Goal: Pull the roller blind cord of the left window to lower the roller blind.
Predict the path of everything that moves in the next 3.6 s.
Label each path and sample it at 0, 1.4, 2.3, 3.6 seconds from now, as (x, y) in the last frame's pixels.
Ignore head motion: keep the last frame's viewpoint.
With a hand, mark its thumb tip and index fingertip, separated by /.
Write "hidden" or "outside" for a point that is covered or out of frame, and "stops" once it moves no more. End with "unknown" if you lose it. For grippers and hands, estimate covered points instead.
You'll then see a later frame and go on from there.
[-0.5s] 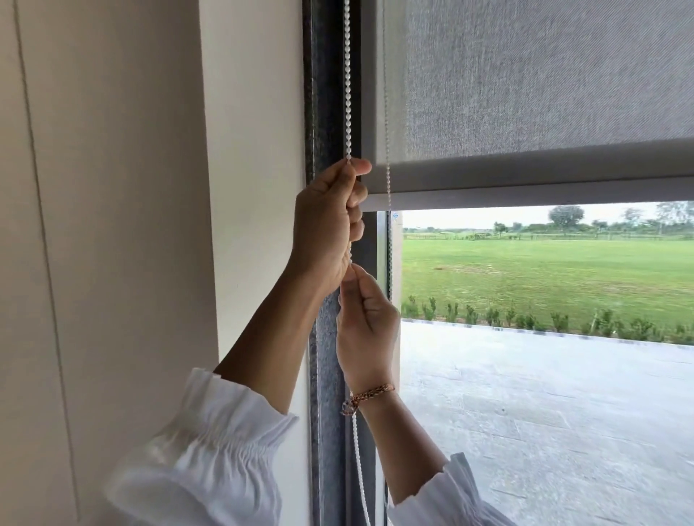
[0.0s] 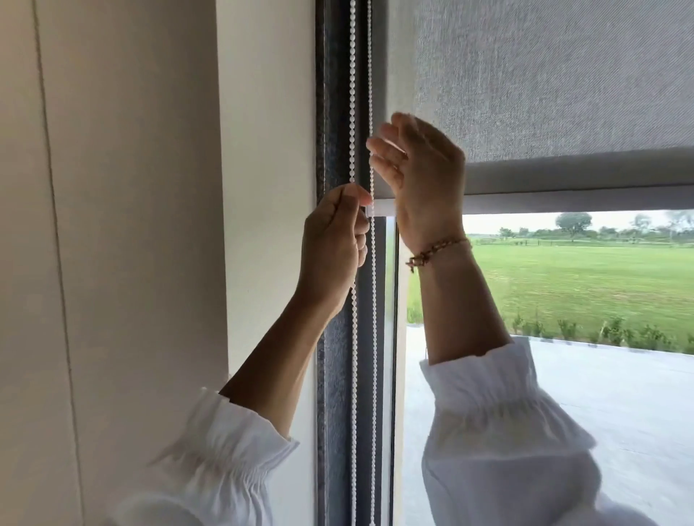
white beaded blind cord: (354, 239) (366, 234) (364, 226) (396, 249)
left hand: (352, 190)/(371, 207) (354, 249)/(382, 247) (359, 235)/(388, 245) (417, 271)/(403, 249)
right hand: (397, 124)/(379, 126) (363, 119)/(346, 113) (368, 107)/(353, 97) (428, 215)/(424, 207)

